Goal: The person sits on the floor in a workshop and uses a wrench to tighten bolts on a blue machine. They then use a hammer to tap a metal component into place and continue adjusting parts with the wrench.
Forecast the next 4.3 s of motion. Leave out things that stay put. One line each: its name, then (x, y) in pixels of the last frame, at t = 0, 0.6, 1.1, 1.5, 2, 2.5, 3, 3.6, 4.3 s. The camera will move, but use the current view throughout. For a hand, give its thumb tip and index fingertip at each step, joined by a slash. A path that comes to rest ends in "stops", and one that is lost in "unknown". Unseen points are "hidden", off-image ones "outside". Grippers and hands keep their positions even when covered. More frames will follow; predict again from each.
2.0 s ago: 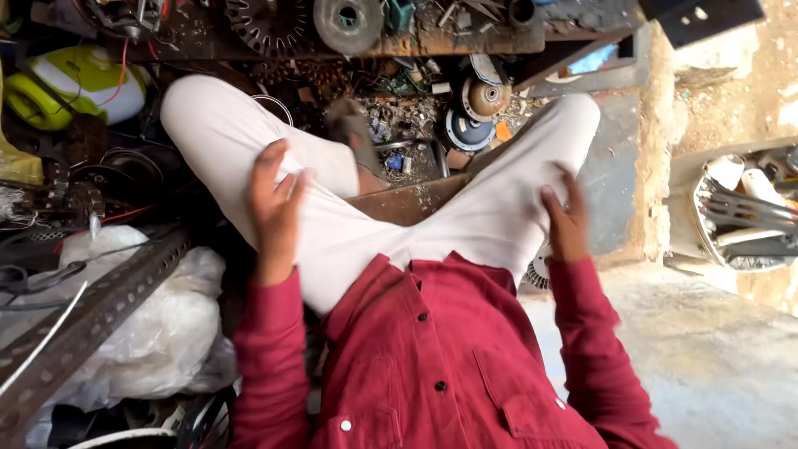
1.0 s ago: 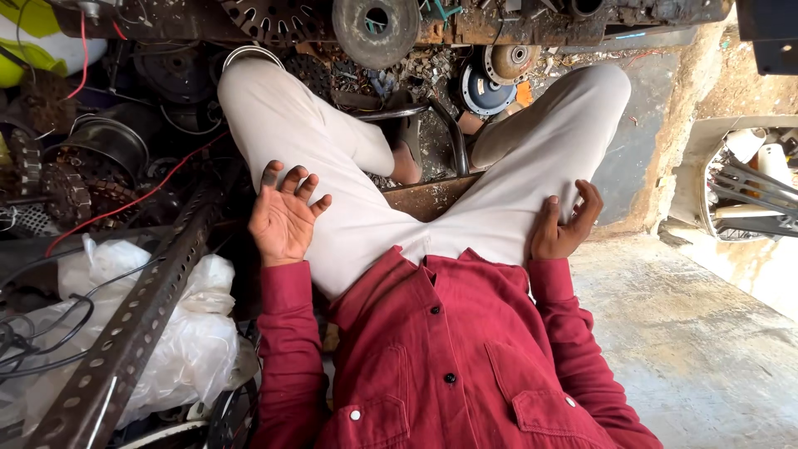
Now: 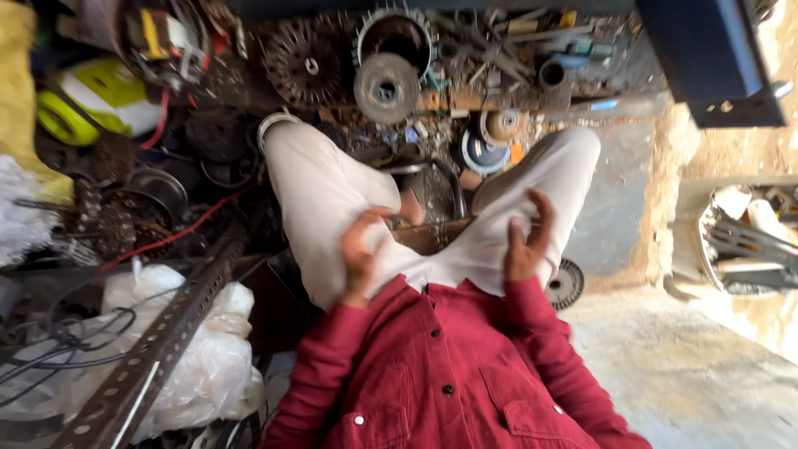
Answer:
grey metal disc with centre hole: (387, 87) (402, 88) (399, 51) (403, 25) (388, 11) (394, 43) stops
left hand: (390, 235)/(389, 218) (422, 134)/(392, 41) (428, 76)/(392, 8) (437, 44)/outside (418, 26)/outside (344, 176)/(340, 151) (329, 189)/(337, 173) (283, 250)/(296, 222) (389, 207)/(388, 177)
right hand: (513, 225)/(536, 199) (470, 175)/(468, 159) (509, 221)/(511, 209) (498, 166)/(505, 150) outside (554, 37)/outside outside outside outside

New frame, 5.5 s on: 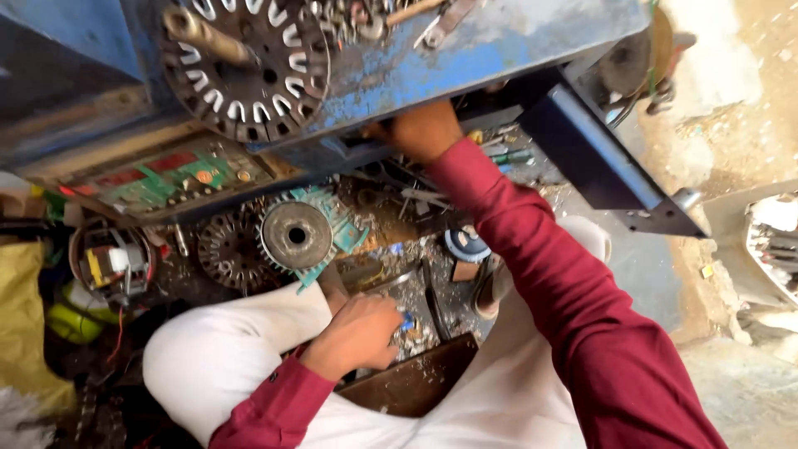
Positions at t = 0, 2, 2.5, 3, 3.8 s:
left hand: (392, 345)/(387, 332) (398, 350)/(405, 326) (391, 347)/(402, 327) (450, 313)/(445, 282) (436, 250)/(439, 227)

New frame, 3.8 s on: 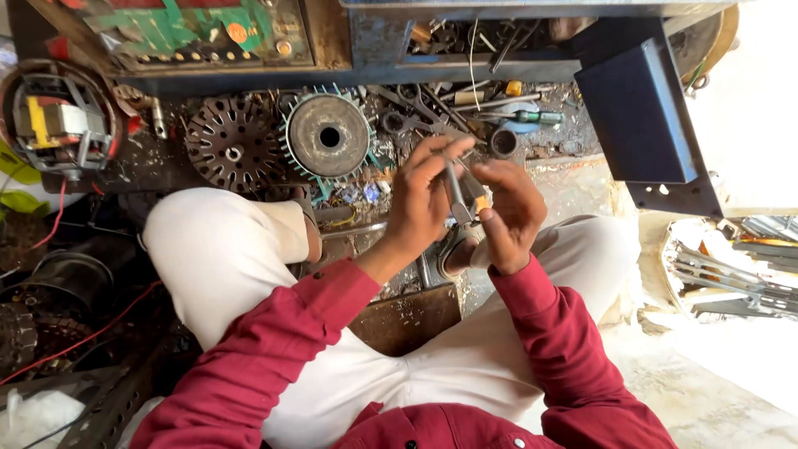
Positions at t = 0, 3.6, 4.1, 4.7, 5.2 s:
polished tapered metal guide: (459, 193) (406, 250) (399, 229) (418, 216) (418, 209)
left hand: (454, 170)/(471, 143) (388, 212)/(419, 226) (384, 191)/(413, 207) (410, 174)/(434, 198) (413, 164)/(437, 185)

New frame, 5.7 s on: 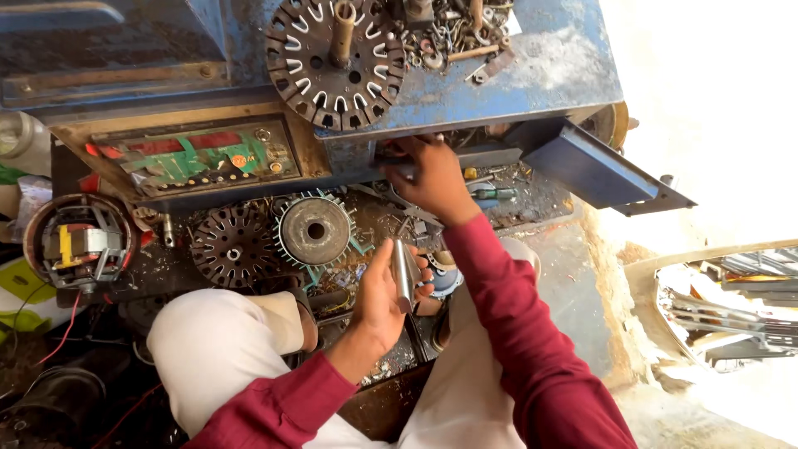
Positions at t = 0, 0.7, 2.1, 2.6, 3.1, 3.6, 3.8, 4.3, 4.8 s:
polished tapered metal guide: (403, 274) (384, 215) (384, 222) (376, 225) (380, 229) (391, 217) (383, 212) (394, 219) (446, 261)
polished tapered metal guide: (394, 162) (397, 201) (401, 213) (392, 215) (397, 218) (406, 204) (399, 201) (423, 179) (464, 270)
bent metal rod: hidden hidden hidden hidden (472, 163) (412, 165) (455, 141) (394, 252) (405, 286)
left hand: (385, 242)/(411, 252) (377, 196)/(394, 192) (380, 205)/(397, 206) (374, 206)/(390, 206) (378, 209)/(394, 206) (408, 211)/(409, 192) (404, 207)/(396, 194) (415, 225)/(420, 195) (412, 298)/(427, 270)
right hand: (401, 163)/(409, 151) (479, 63)/(484, 57) (459, 93)/(458, 82) (465, 108)/(469, 96) (455, 178)/(478, 161) (434, 201)/(432, 188) (459, 171)/(460, 161) (466, 46)/(472, 47) (461, 268)/(436, 257)

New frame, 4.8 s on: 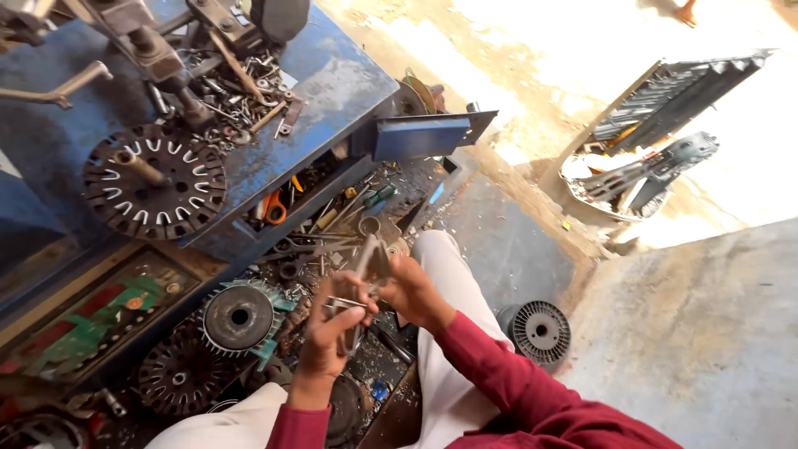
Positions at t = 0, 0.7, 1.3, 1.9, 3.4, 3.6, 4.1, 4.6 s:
polished tapered metal guide: (364, 264) (325, 336) (286, 359) (287, 349) (292, 326) (294, 324) (292, 318) (298, 319)
polished tapered metal guide: (382, 262) (351, 326) (310, 347) (315, 340) (323, 323) (324, 323) (321, 321) (327, 323)
bent metal rod: (345, 303) (336, 398) (310, 415) (319, 401) hidden hidden (319, 372) (321, 376)
thin metal hex wrench: hidden hidden (331, 211) (329, 234) (336, 318) (334, 318) (332, 306) (334, 309)
left hand: (356, 308)/(356, 281) (346, 371)/(330, 374) (300, 383)/(296, 394) (322, 378)/(299, 398) (327, 361)/(304, 381) stops
right hand: (383, 264)/(362, 269) (368, 280)/(356, 255) (332, 214)/(335, 211) (340, 240)/(339, 240) (358, 316)/(344, 311) (359, 316)/(341, 311) (342, 307)/(343, 316) (350, 317)/(337, 311)

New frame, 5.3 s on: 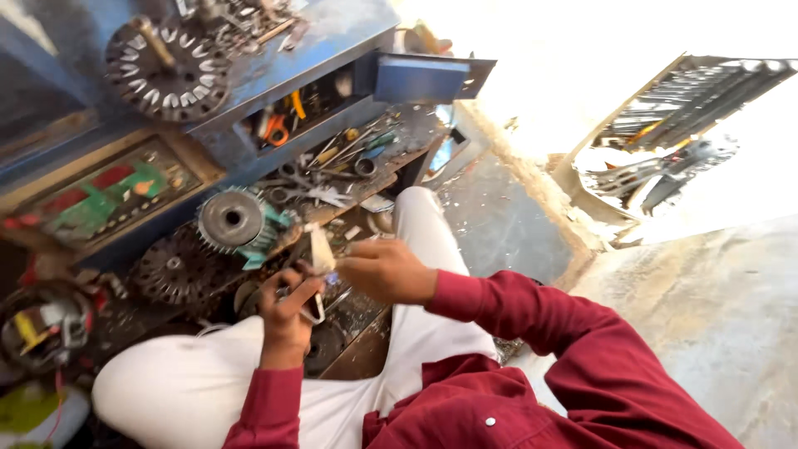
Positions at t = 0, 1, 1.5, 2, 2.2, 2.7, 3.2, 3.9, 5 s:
polished tapered metal guide: (289, 249) (309, 259) (307, 255) (297, 253) (297, 254) (300, 257) (296, 253) (278, 249) (333, 255)
polished tapered metal guide: (320, 251) (334, 255) (333, 260) (324, 254) (323, 256) (326, 258) (324, 258) (302, 240) (353, 251)
thin metal hex wrench: (337, 268) (345, 272) (346, 271) (341, 269) (334, 265) (337, 273) (337, 269) (340, 182) hidden
left hand: (317, 283)/(298, 297) (330, 289)/(312, 301) (335, 288)/(313, 305) (326, 286)/(303, 303) (322, 287)/(300, 303) (325, 289)/(305, 304) (325, 288)/(306, 305) (308, 272)/(296, 290) (357, 275)/(351, 280)
right hand: (353, 275)/(344, 268) (352, 275)/(349, 268) (354, 267)/(358, 279) (352, 271)/(351, 268) (351, 272)/(339, 261) (369, 277)/(337, 265) (349, 269)/(347, 270) (357, 180)/(349, 171) (367, 261)/(364, 240)

